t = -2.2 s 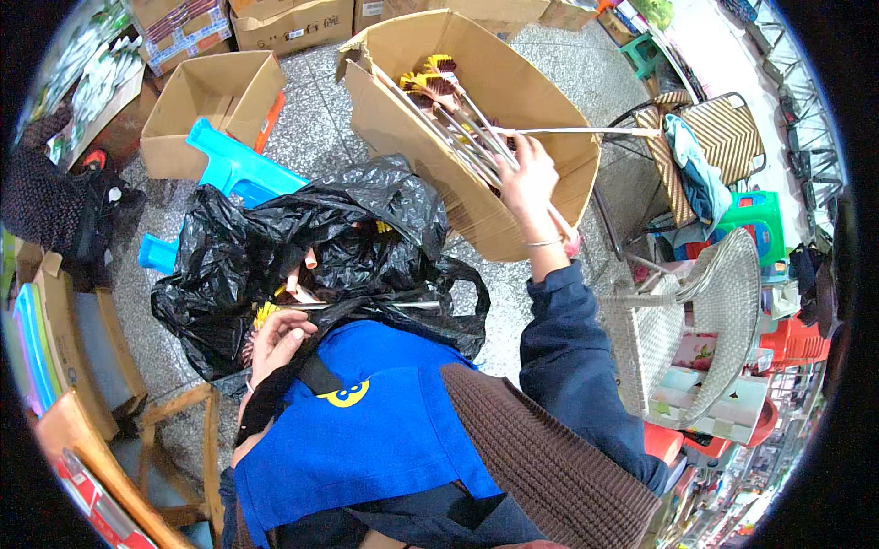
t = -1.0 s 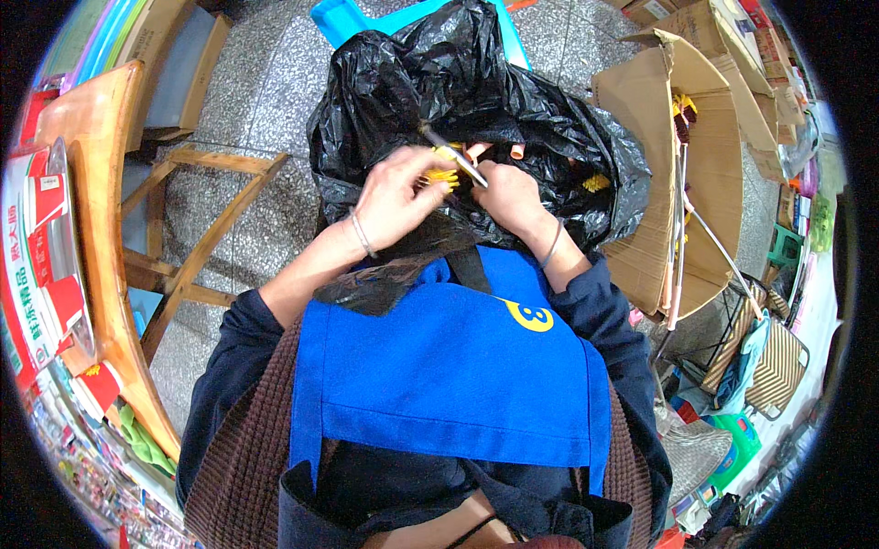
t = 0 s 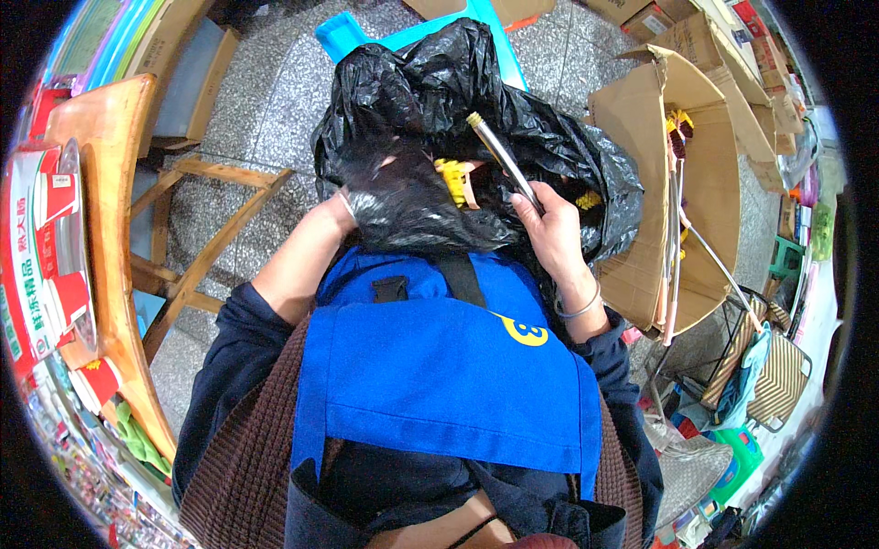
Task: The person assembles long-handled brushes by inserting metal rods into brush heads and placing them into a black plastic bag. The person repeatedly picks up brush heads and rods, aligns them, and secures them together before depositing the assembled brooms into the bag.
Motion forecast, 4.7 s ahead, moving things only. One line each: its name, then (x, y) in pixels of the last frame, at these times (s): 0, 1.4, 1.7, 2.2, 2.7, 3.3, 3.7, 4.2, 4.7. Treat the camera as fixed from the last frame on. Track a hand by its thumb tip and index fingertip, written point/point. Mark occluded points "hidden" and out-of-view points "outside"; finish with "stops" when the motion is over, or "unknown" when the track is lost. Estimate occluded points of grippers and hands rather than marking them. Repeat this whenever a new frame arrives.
yellow and maroon brush head: (450, 178) (472, 89) (474, 95) (433, 61) (360, 62) (343, 53) (350, 69) (368, 65) (376, 52)
shiny metal rod: (525, 189) (538, 144) (560, 137) (535, 127) (504, 179) (526, 187) (515, 200) (516, 206) (496, 219)
left hand: (427, 174)/(431, 167) (473, 111)/(487, 72) (462, 156)/(512, 100) (481, 98)/(518, 94) (392, 55)/(423, 53) (410, 68)/(426, 60) (436, 108)/(437, 101) (445, 116)/(444, 108) (442, 113)/(438, 108)
right hand: (516, 199)/(523, 196) (509, 180)/(519, 147) (522, 176)/(518, 158) (531, 164)/(534, 155) (508, 210)/(516, 184) (523, 202)/(530, 168) (524, 222)/(515, 201) (513, 224)/(513, 208) (506, 222)/(484, 228)

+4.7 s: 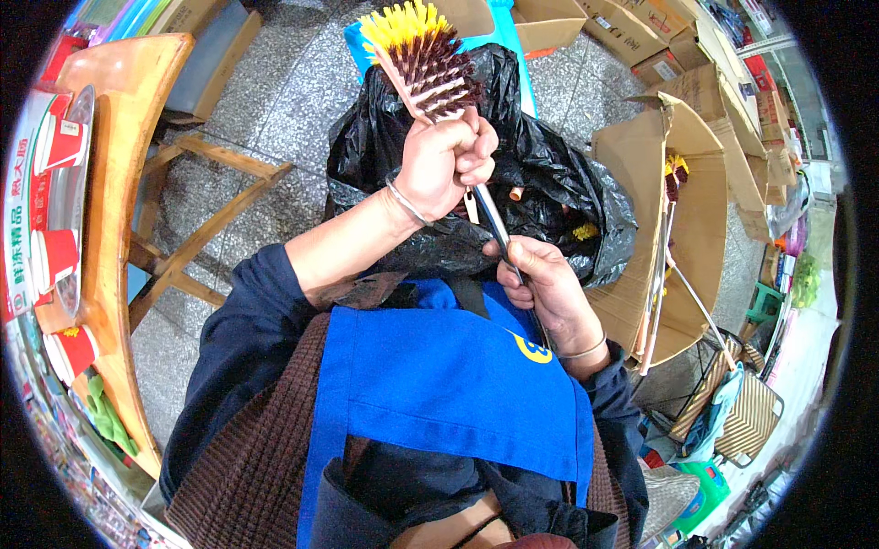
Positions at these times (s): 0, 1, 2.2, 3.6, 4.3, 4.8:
yellow and maroon brush head: (423, 63) (375, 31) (341, 38) (513, 87) (566, 189) (476, 90)
shiny metal rod: (503, 239) (501, 201) (501, 201) (596, 233) (624, 210) (540, 234)
left hand: (474, 132)/(471, 127) (437, 82)/(432, 77) (413, 73)/(406, 68) (529, 183)/(533, 179) (554, 208)/(567, 230) (502, 103)/(523, 123)
right hand: (514, 242)/(492, 246) (530, 260)/(527, 250) (549, 289)/(558, 271) (569, 243)/(576, 223) (580, 205)/(592, 163) (551, 234)/(532, 223)

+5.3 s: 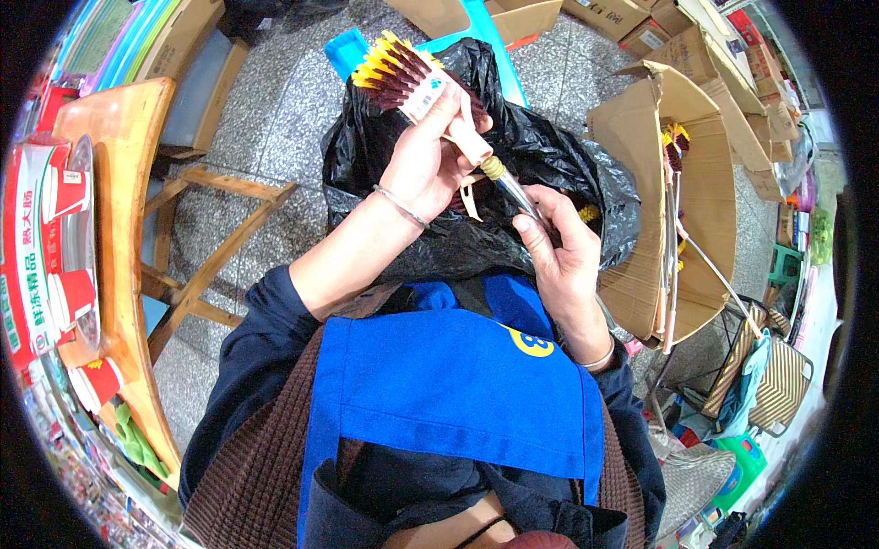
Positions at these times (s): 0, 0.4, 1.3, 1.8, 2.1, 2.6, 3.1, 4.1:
yellow and maroon brush head: (412, 85) (411, 85) (424, 128) (411, 132) (419, 132) (434, 126) (437, 137) (399, 162)
shiny metal rod: (536, 217) (562, 235) (535, 264) (556, 258) (535, 267) (528, 259) (522, 279) (528, 233)
left hand: (447, 87)/(468, 102) (452, 95)/(469, 101) (475, 159)/(481, 154) (464, 158)/(473, 152) (472, 168)/(479, 163) (479, 166)/(484, 159) (476, 178)/(485, 174) (470, 168)/(475, 160)
right hand: (518, 220)/(525, 194) (529, 214)/(542, 182) (525, 248)/(508, 245) (521, 243)/(532, 225) (523, 251)/(515, 251) (503, 246)/(514, 234) (501, 248)/(503, 252) (530, 223)/(507, 228)

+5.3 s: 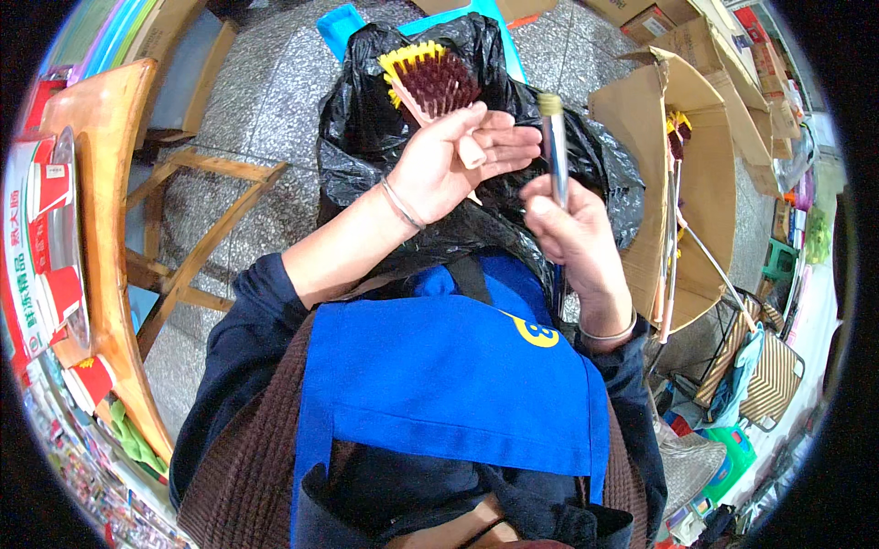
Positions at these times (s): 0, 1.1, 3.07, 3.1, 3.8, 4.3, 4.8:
yellow and maroon brush head: (431, 88) (385, 75) (307, 65) (308, 65) (373, 80) (380, 89) (383, 83)
shiny metal rod: (559, 185) (540, 215) (484, 178) (483, 178) (531, 207) (543, 228) (507, 241)
left hand: (474, 107)/(512, 123) (448, 92)/(459, 115) (379, 63)/(371, 89) (381, 64)/(372, 89) (437, 87)/(436, 117) (446, 101)/(450, 137) (443, 108)/(438, 147)
right hand: (526, 197)/(521, 191) (514, 206)/(526, 178) (560, 260)/(568, 240) (561, 260)/(569, 239) (552, 246)/(559, 227) (545, 247)/(556, 226) (517, 248)/(505, 268)

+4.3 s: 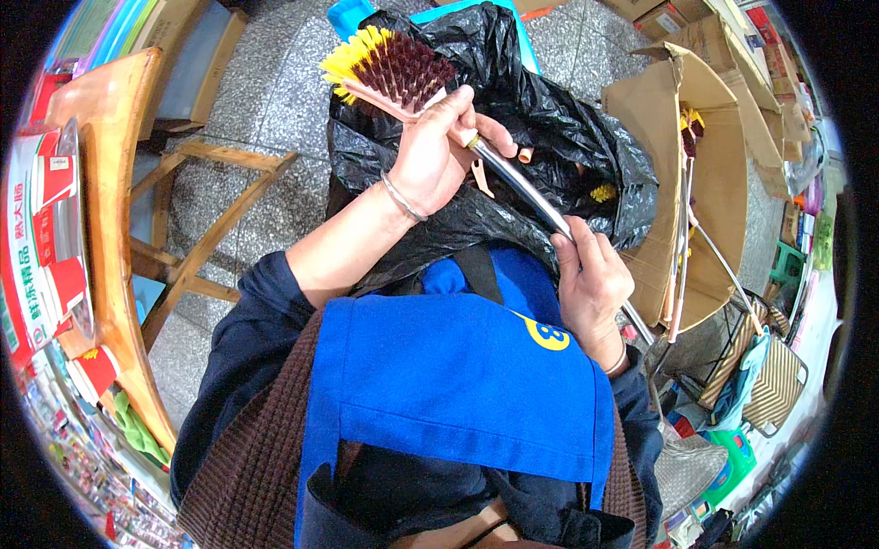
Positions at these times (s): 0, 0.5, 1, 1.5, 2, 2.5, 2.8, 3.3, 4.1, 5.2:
yellow and maroon brush head: (393, 77) (396, 70) (357, 72) (358, 65) (346, 59) (365, 73) (363, 75) (361, 65) (289, 52) (262, 30)
shiny metal rod: (558, 222) (520, 234) (536, 208) (504, 210) (526, 189) (528, 196) (509, 209) (509, 227) (483, 212) (481, 171)
pink and orange end cap: (526, 155) (526, 155) (526, 155) (526, 155) (526, 155) (526, 155) (526, 155) (526, 155) hidden (624, 267)
left hand: (460, 90)/(465, 127) (457, 97)/(452, 137) (415, 76)/(416, 107) (422, 79)/(419, 112) (406, 55)/(407, 95) (428, 81)/(429, 108) (430, 89)/(426, 121) (429, 86)/(421, 120) (349, 57)/(341, 90) (310, 21)/(295, 51)
right hand: (558, 242)/(570, 221) (530, 242)/(517, 262) (571, 257)/(583, 239) (551, 268)/(543, 274) (581, 254)/(586, 243) (586, 269)/(602, 261) (563, 281)/(566, 284) (554, 278)/(548, 304) (511, 158)/(512, 151) (607, 279)/(613, 258)

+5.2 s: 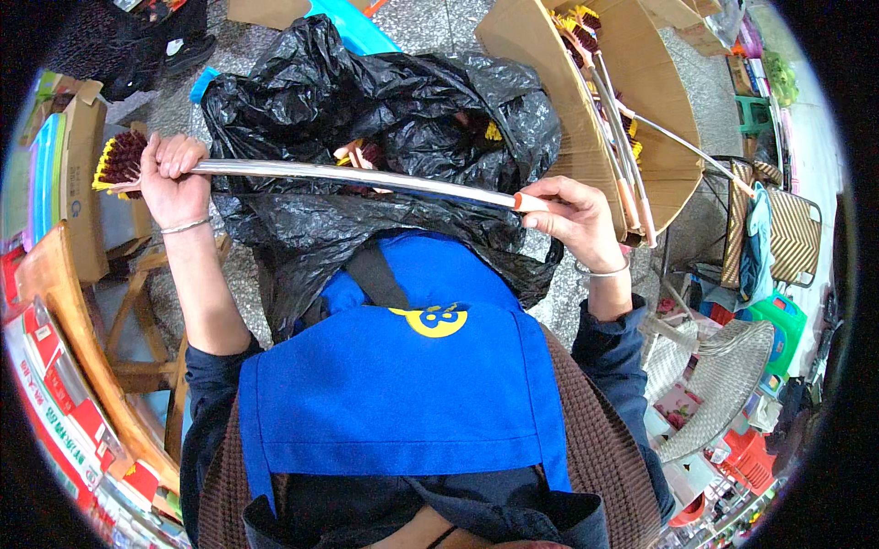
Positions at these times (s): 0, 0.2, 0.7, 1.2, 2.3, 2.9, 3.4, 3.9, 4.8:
yellow and maroon brush head: (124, 165) (122, 164) (119, 169) (119, 173) (114, 176) (110, 172) (104, 178) (105, 171) (108, 116)
shiny metal rod: (360, 176) (358, 177) (353, 179) (349, 182) (346, 187) (349, 183) (342, 186) (341, 197) (336, 184)
pink and orange end cap: (532, 203) (527, 204) (521, 210) (515, 211) (513, 215) (521, 220) (506, 221) (505, 229) (488, 244)
left hand: (154, 135)/(155, 165) (153, 137)/(155, 166) (148, 141)/(151, 170) (149, 145)/(152, 173) (144, 148)/(146, 178) (142, 143)/(141, 175) (134, 148)/(133, 179) (136, 144)/(134, 176) (149, 93)/(148, 128)
right hand: (527, 222)/(525, 196) (523, 225)/(521, 199) (517, 227)/(513, 203) (512, 227)/(509, 205) (505, 232)/(500, 212) (522, 219)/(502, 217) (504, 234)/(494, 213) (492, 248)/(491, 221) (475, 250)/(474, 250)

